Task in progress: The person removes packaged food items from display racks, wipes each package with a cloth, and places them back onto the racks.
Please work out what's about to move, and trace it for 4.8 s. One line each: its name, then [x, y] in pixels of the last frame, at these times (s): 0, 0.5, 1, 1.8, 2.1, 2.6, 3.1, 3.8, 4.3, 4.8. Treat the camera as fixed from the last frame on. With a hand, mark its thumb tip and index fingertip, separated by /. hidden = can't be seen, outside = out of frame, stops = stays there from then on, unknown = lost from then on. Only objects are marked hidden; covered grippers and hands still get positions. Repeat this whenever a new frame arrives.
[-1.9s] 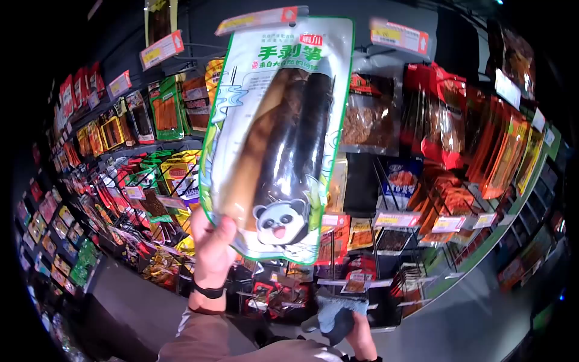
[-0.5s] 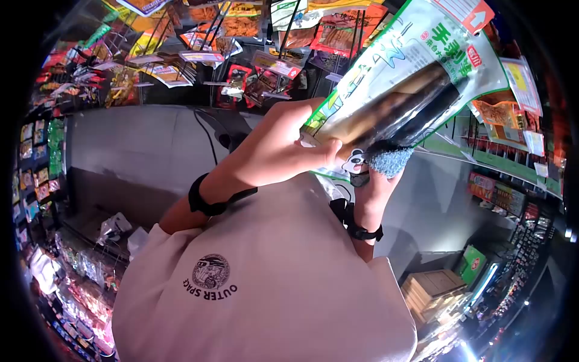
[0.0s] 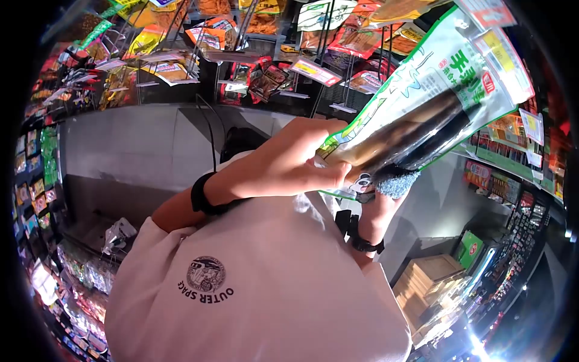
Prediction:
green and white bamboo shoot package with panda: [416, 110] [265, 105] [180, 113] [168, 90] [150, 85] [140, 76] [147, 69] [153, 109] [175, 53] [175, 41]
blue and gray cleaning cloth: [394, 182] [270, 199] [258, 183] [208, 103] [208, 120] [207, 173] [181, 181] [205, 98] [126, 92] [155, 86]
left hand: [349, 171]/[352, 151] [217, 187]/[224, 176] [162, 177]/[179, 158] [164, 172]/[164, 142] [152, 167]/[150, 144] [125, 152]/[132, 129] [123, 135]/[144, 114] [148, 150]/[166, 134] [177, 135]/[182, 121] [178, 116]/[184, 92]
right hand: [376, 181]/[391, 148] [247, 201]/[274, 166] [253, 187]/[259, 154] [181, 156]/[193, 114] [184, 171]/[202, 122] [222, 153]/[211, 112] [181, 160]/[195, 116] [228, 137]/[226, 85] [117, 138]/[111, 97] [130, 130]/[128, 96]

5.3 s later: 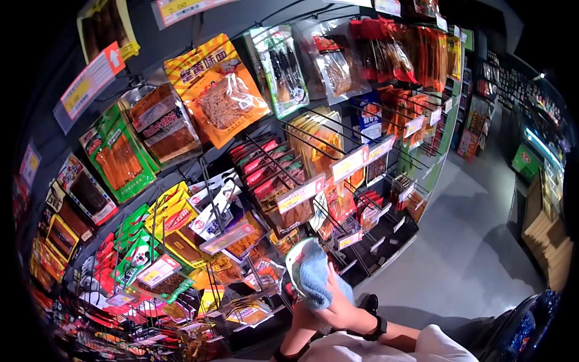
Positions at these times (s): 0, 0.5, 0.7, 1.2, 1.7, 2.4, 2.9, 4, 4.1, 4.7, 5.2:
green and white bamboo shoot package with panda: [299, 267] [300, 279] [291, 267] [325, 256] [354, 133] [328, 87] [321, 75] [299, 71] [307, 73] [291, 75] [291, 75]
blue and gray cleaning cloth: [318, 276] [337, 267] [334, 280] [367, 284] [423, 180] [421, 130] [410, 123] [384, 129] [400, 122] [424, 204] [441, 201]
left hand: [331, 304]/[325, 285] [328, 297]/[318, 274] [325, 294]/[314, 272] [345, 277]/[335, 258] [418, 148]/[404, 157] [354, 4]/outside [349, 26]/[358, 14] [343, 57]/[338, 35] [357, 62]/[353, 40] [425, 79]/[415, 73] [425, 72]/[411, 74]
right hand: [312, 306]/[302, 282] [328, 291]/[326, 261] [330, 310]/[319, 286] [358, 295]/[344, 276] [412, 170]/[398, 153] [413, 106]/[400, 101] [405, 98]/[393, 92] [388, 108]/[368, 117] [407, 111]/[387, 106] [431, 223]/[430, 224] [445, 217]/[442, 208]

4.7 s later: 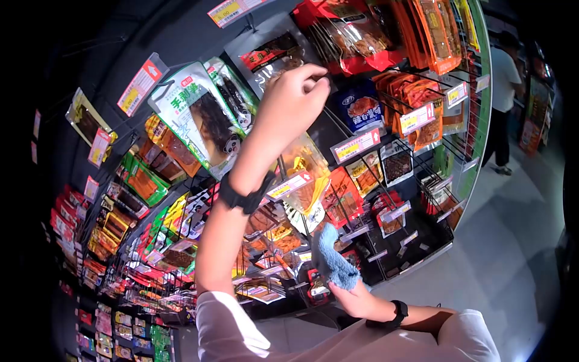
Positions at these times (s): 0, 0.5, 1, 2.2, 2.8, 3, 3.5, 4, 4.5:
blue and gray cleaning cloth: [333, 258] [377, 258] [386, 255] [451, 258] [467, 236] [456, 230] [396, 238] [388, 254] [407, 261]
red snack package with clear window: [355, 36] [351, 30] [364, 30] [433, 160] [400, 221] [397, 227] [364, 212] [361, 216] [397, 228]
left hand: [324, 82]/[322, 73] [386, 51]/[373, 59] [386, 39]/[387, 46] [434, 213]/[435, 207] [399, 261]/[401, 252] [396, 267]/[396, 254] [386, 272]/[386, 259] [367, 260]/[364, 265] [389, 261]/[396, 245]
right hand: [328, 283]/[329, 284] [372, 279]/[370, 267] [377, 274]/[376, 262] [471, 239]/[466, 225] [459, 244]/[465, 226] [446, 243]/[441, 229] [380, 264]/[378, 241] [385, 260]/[380, 250] [399, 252]/[399, 233]

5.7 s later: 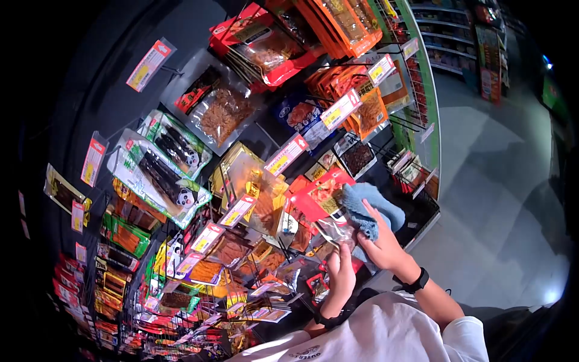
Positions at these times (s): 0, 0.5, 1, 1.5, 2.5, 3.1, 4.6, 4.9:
blue and gray cleaning cloth: [373, 213] [386, 207] [399, 163] [335, 95] [329, 82] [385, 120] [185, 329] [187, 323]
red snack package with clear window: [330, 213] [362, 189] [349, 102] [275, 39] [270, 38] [274, 76] hidden hidden
left hand: [343, 246]/[349, 242] [382, 245]/[378, 222] [354, 257]/[344, 237] [361, 279]/[360, 262] [363, 286]/[366, 271] [335, 305]/[334, 289] [163, 327]/[155, 321] [162, 310]/[154, 307]
right hand: [359, 241]/[357, 208] [369, 234]/[370, 223] [383, 92]/[380, 95] [297, 24]/[294, 30] [288, 22]/[288, 28] [434, 119]/[430, 102] [179, 314]/[182, 319] [180, 312]/[186, 315]

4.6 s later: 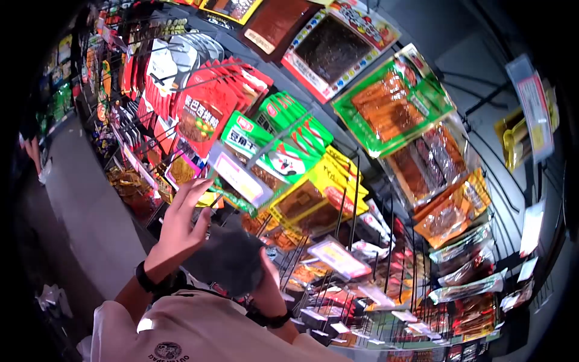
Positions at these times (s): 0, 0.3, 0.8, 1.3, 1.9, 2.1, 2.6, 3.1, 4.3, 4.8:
blue and gray cleaning cloth: [226, 260] [228, 245] [246, 237] [209, 250] [158, 278] [145, 273] [162, 288] [175, 257] [144, 275] [176, 288]
green dried bean snack package: [252, 165] [252, 165] [254, 167] [229, 200] [183, 217] [171, 218] [176, 214] [169, 208] [175, 233] [168, 260]
left hand: [205, 210]/[211, 183] [228, 168]/[222, 136] [242, 177]/[237, 141] [195, 196]/[203, 191] [146, 201]/[169, 197] [135, 202]/[163, 200] [132, 224]/[154, 213] [135, 235]/[148, 222] [136, 234]/[143, 196] [137, 253]/[144, 257]
right hand: [262, 248]/[238, 239] [256, 237]/[237, 231] [288, 233]/[279, 221] [229, 226]/[244, 225] [173, 239]/[192, 232] [158, 242]/[176, 230] [196, 239]/[197, 228] [158, 278]/[167, 265] [158, 259]/[179, 243] [201, 279]/[198, 260]

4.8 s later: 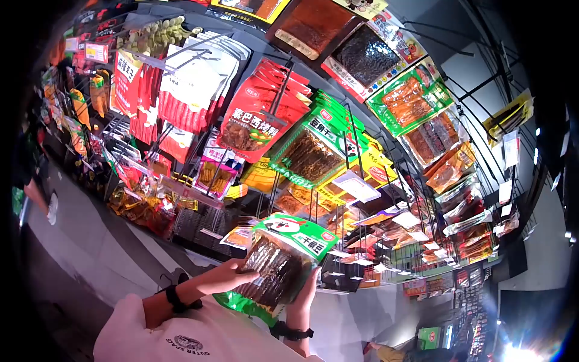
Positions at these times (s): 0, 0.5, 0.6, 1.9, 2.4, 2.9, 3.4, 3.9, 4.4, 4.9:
blue and gray cleaning cloth: [297, 285] [253, 256] [241, 252] [223, 241] [256, 271] [291, 257] [265, 246] [287, 274] [319, 257] [324, 252]
green dried bean snack package: [276, 267] [241, 238] [234, 234] [222, 202] [247, 215] [256, 237] [263, 218] [289, 225] [319, 214] [323, 211]
left hand: [257, 277]/[260, 277] [235, 255]/[239, 251] [230, 254]/[231, 252] [219, 242]/[210, 215] [248, 276]/[254, 246] [230, 254]/[230, 245] [239, 252]/[240, 247] [251, 245]/[253, 239] [272, 224]/[273, 222] [285, 217]/[282, 218]
right hand: [319, 267]/[303, 254] [232, 273]/[242, 254] [222, 275]/[232, 251] [214, 254]/[213, 238] [270, 235]/[267, 224] [317, 249]/[303, 238] [248, 270]/[255, 246] [306, 251]/[305, 245] [330, 245]/[331, 242] [335, 239]/[334, 237]

